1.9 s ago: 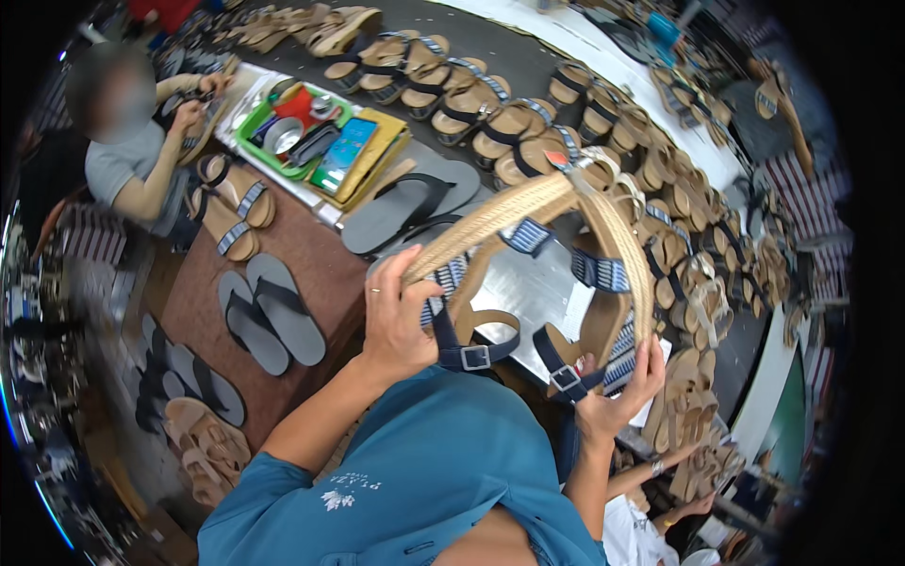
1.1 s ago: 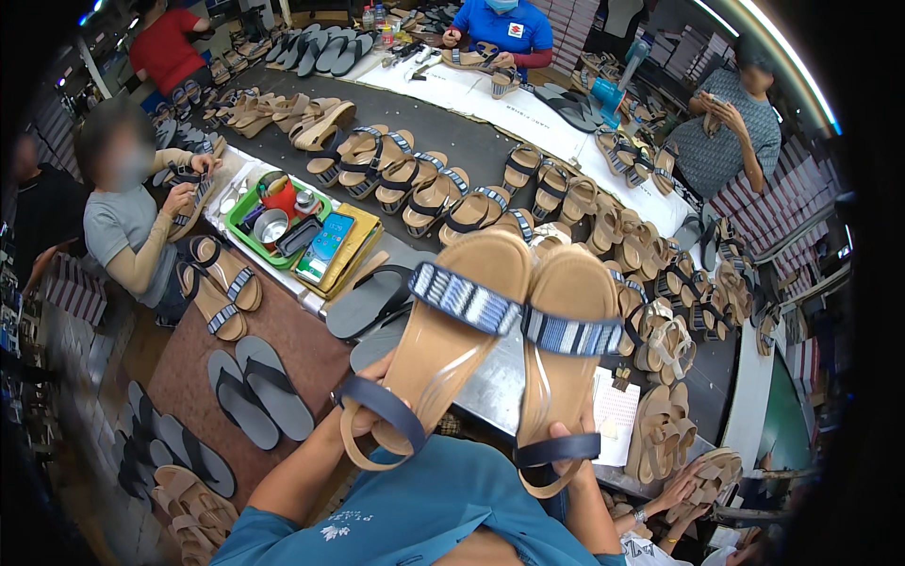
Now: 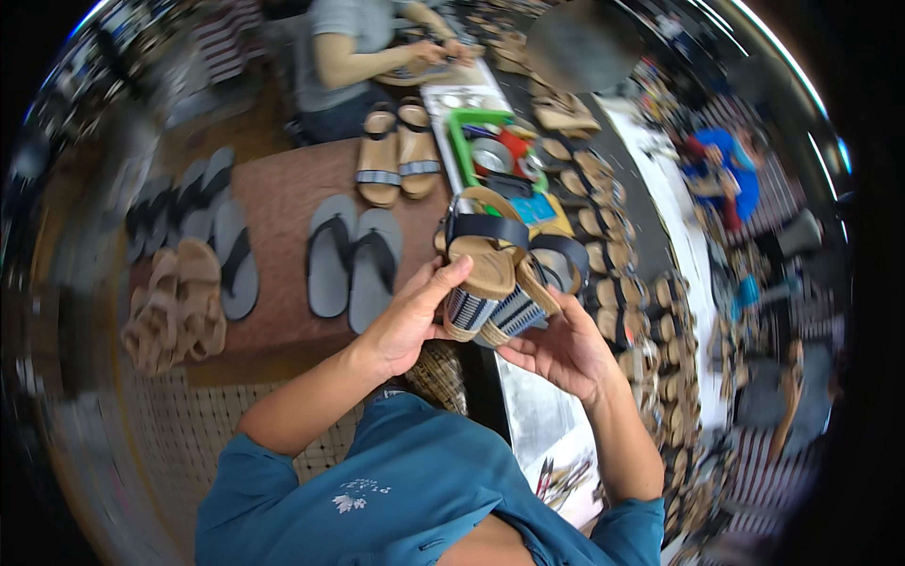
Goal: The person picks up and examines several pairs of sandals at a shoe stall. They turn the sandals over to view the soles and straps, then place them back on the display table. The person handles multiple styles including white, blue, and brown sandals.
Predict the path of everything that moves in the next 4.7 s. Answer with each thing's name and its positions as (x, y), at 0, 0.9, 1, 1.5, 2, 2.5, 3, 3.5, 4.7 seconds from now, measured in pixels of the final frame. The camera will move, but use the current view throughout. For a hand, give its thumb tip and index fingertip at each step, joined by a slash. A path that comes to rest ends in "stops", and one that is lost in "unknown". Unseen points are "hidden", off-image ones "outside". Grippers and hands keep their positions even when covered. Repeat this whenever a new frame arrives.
navy striped wedge sandal: (481, 262) (277, 181) stops
navy striped wedge sandal: (530, 290) (291, 202) (291, 202) (291, 202) (291, 202) (291, 202) (291, 202) (291, 202) hidden
white flower wedge sandal: (653, 483) (653, 483) (653, 483) (653, 483) (653, 483) (686, 509) (566, 400) (588, 403) (620, 420)
white flower wedge sandal: (648, 506) (648, 506) (648, 506) (648, 506) (641, 508) (678, 529) (602, 443) (622, 442) (622, 442)
left hand: (462, 255)/(482, 266) (323, 324)/(324, 317) (353, 336)/(357, 330) (571, 282)/(576, 274) (578, 430)/(581, 417) (589, 453)/(598, 439) (556, 413)/(552, 399) (562, 415)/(568, 403) (581, 426)/(597, 398)
right hand: (552, 288)/(516, 293) (345, 370)/(340, 359) (390, 389)/(391, 376) (578, 436)/(587, 427) (611, 511)/(622, 508) (681, 530)/(686, 524) (539, 456)/(562, 438) (578, 440)/(585, 431) (600, 471)/(621, 451)

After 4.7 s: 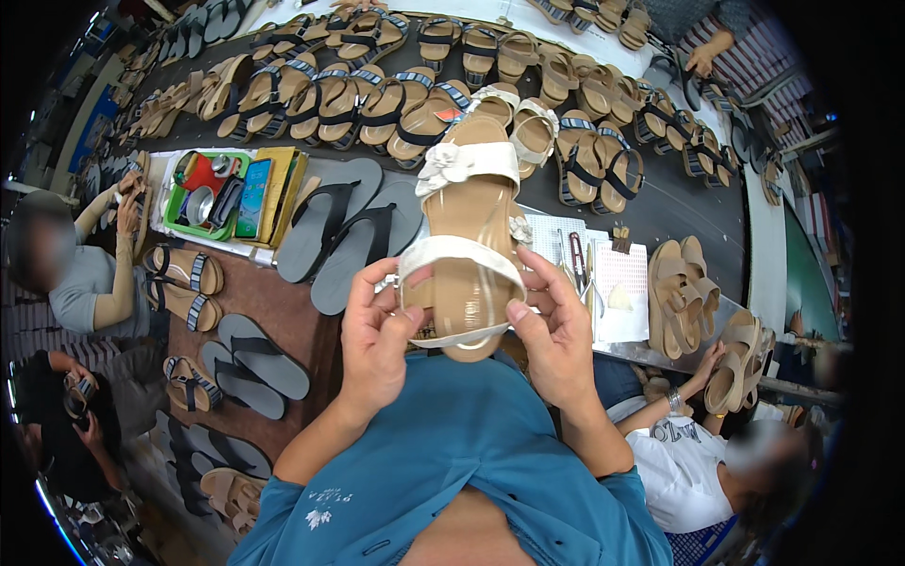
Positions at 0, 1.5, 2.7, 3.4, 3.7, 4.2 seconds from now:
white flower wedge sandal: (467, 233) (454, 247) (454, 247) (447, 235) (457, 224) (475, 237)
white flower wedge sandal: (519, 238) (528, 247) (580, 285) (524, 263) stops
left hand: (415, 309)/(404, 260) (440, 275)/(431, 240) (386, 285)/(389, 266) (432, 270)/(429, 248) (443, 273)/(424, 235) (439, 275)/(454, 250)
right hand: (513, 306)/(520, 250) (565, 299)/(567, 260) (593, 295)/(525, 268) (542, 266)/(538, 248) (520, 288)/(523, 241) (500, 314)/(511, 253)

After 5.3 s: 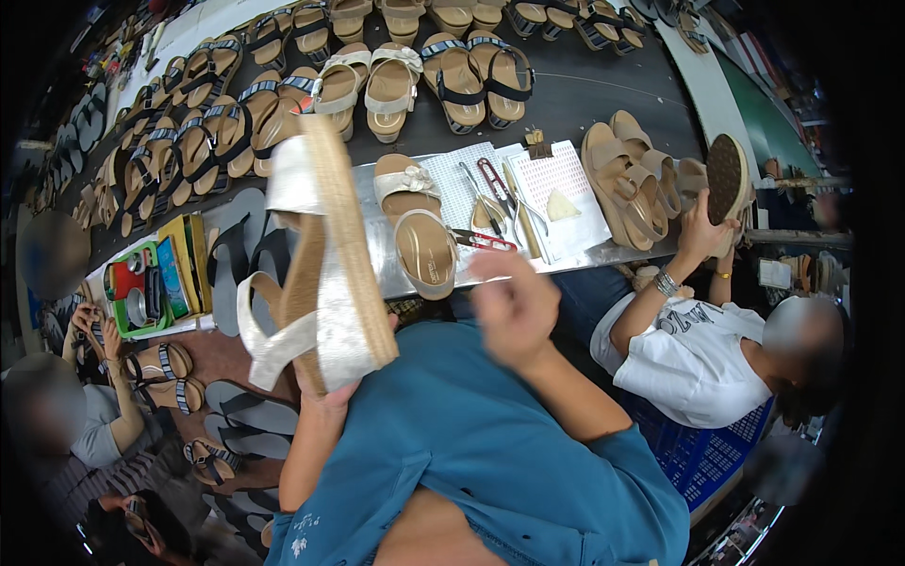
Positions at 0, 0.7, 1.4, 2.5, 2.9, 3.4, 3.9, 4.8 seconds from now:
white flower wedge sandal: (322, 255) (325, 254) (340, 257) (328, 243) (324, 249) (311, 254) (342, 255) (306, 259)
left hand: (288, 331)/(338, 287) (288, 315)/(339, 281) (307, 327)/(363, 282) (333, 322)/(340, 265) (319, 326)/(330, 266) (314, 324)/(316, 270) (323, 332)/(326, 264) (279, 350)/(315, 306)
right hand: (479, 281)/(474, 259) (459, 260)/(464, 252) (468, 250)/(470, 244) (352, 356)/(338, 312) (426, 283)/(417, 264) (464, 275)/(459, 270) (375, 375)/(377, 356) (465, 263)/(470, 251)

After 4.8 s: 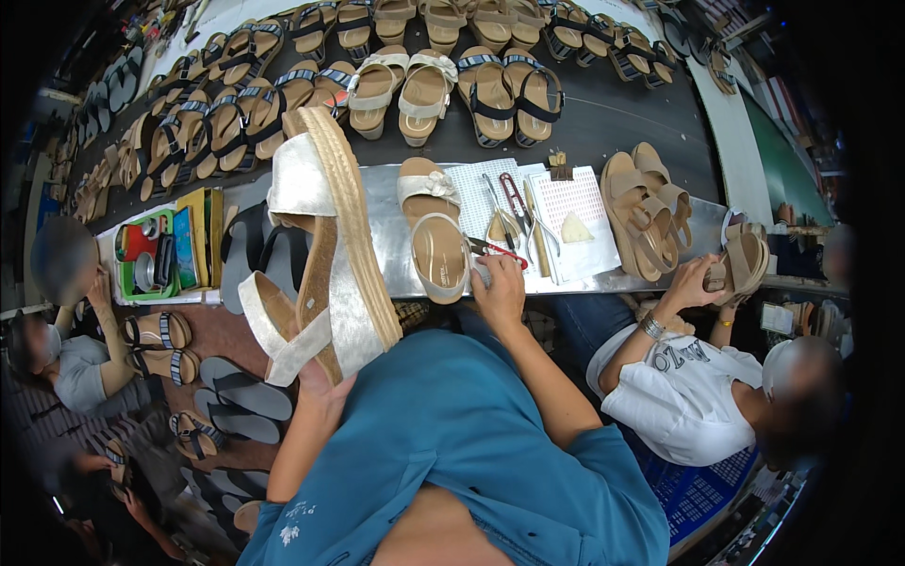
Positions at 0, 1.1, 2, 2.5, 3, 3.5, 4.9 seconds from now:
white flower wedge sandal: (322, 248) (332, 254) (362, 245) (356, 250) (351, 243) (354, 243) (334, 246)
left hand: (284, 332)/(324, 295) (289, 334)/(331, 296) (334, 311)/(359, 261) (341, 327)/(350, 270) (327, 316)/(355, 261) (330, 319)/(360, 265) (309, 335)/(326, 259)
right hand: (475, 273)/(481, 262) (480, 263)/(486, 260) (389, 330)/(393, 317) (362, 351)/(369, 337) (414, 318)/(419, 310) (360, 335)/(376, 313) (364, 340)/(400, 286)

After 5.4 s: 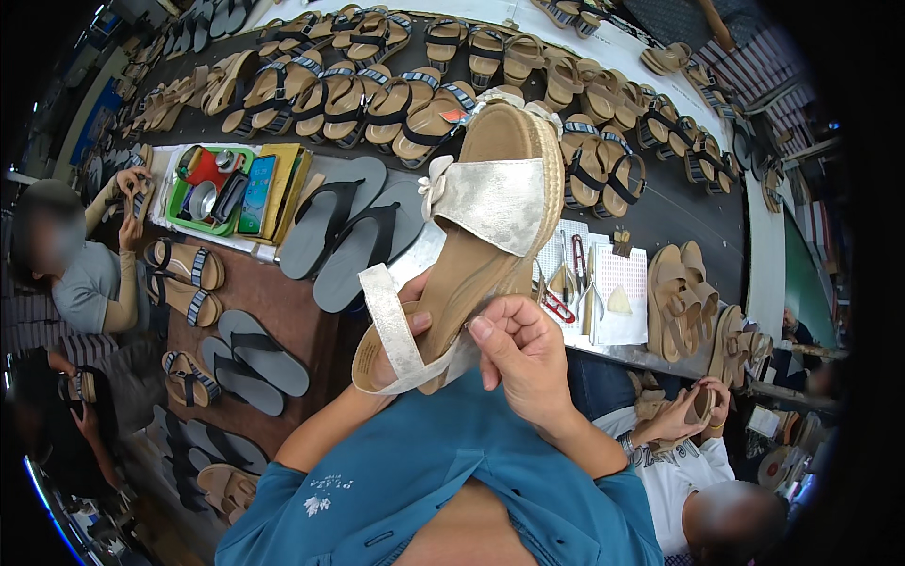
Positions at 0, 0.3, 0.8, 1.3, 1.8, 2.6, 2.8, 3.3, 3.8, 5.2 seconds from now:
white flower wedge sandal: (467, 248) (481, 255) (467, 221) (508, 246) (515, 237) (430, 248) (416, 255) (455, 260) (470, 240) (470, 240)
white flower wedge sandal: (527, 284) (527, 284) (527, 284) (527, 284) (527, 284) (527, 284) (513, 265) (545, 252) (555, 240) (509, 247)
left hand: (429, 312)/(446, 266) (434, 318)/(451, 274) (418, 290)/(431, 240) (437, 311)/(459, 267) (505, 341)/(489, 266) (392, 260)/(423, 241) (393, 267)/(419, 254) (433, 264)/(433, 252) (421, 259)/(422, 238) (511, 375)/(469, 258)
right hand: (476, 320)/(478, 323) (467, 322)/(480, 330) (483, 357)/(521, 269) (484, 282)/(517, 206) (550, 283)/(495, 258) (477, 368)/(476, 296) (528, 316)/(548, 276) (566, 291)/(535, 274) (587, 293)/(539, 262) (580, 320)/(549, 252)

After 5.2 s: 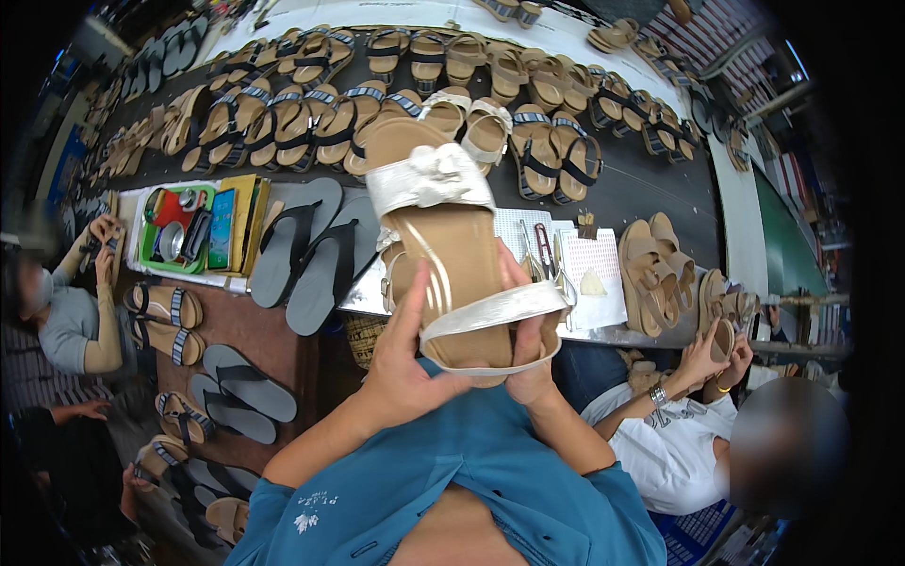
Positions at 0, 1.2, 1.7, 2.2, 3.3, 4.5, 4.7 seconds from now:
white flower wedge sandal: (394, 269) (394, 269) (394, 269) (394, 269) (423, 285) (407, 271) (410, 271)
white flower wedge sandal: (455, 248) (428, 265) (482, 255) (549, 292) (535, 289) (530, 276) (532, 280)
left hand: (480, 373)/(421, 264) (393, 336)/(420, 247) (462, 359)/(450, 279) (377, 244)/(375, 233) (406, 265)/(428, 259) (407, 272)/(360, 198) (408, 280)/(356, 202)
right hand: (538, 309)/(503, 246) (463, 388)/(489, 276) (533, 301)/(532, 244) (565, 292)/(491, 276) (554, 290)/(527, 270) (530, 285)/(587, 229) (534, 286)/(594, 230)

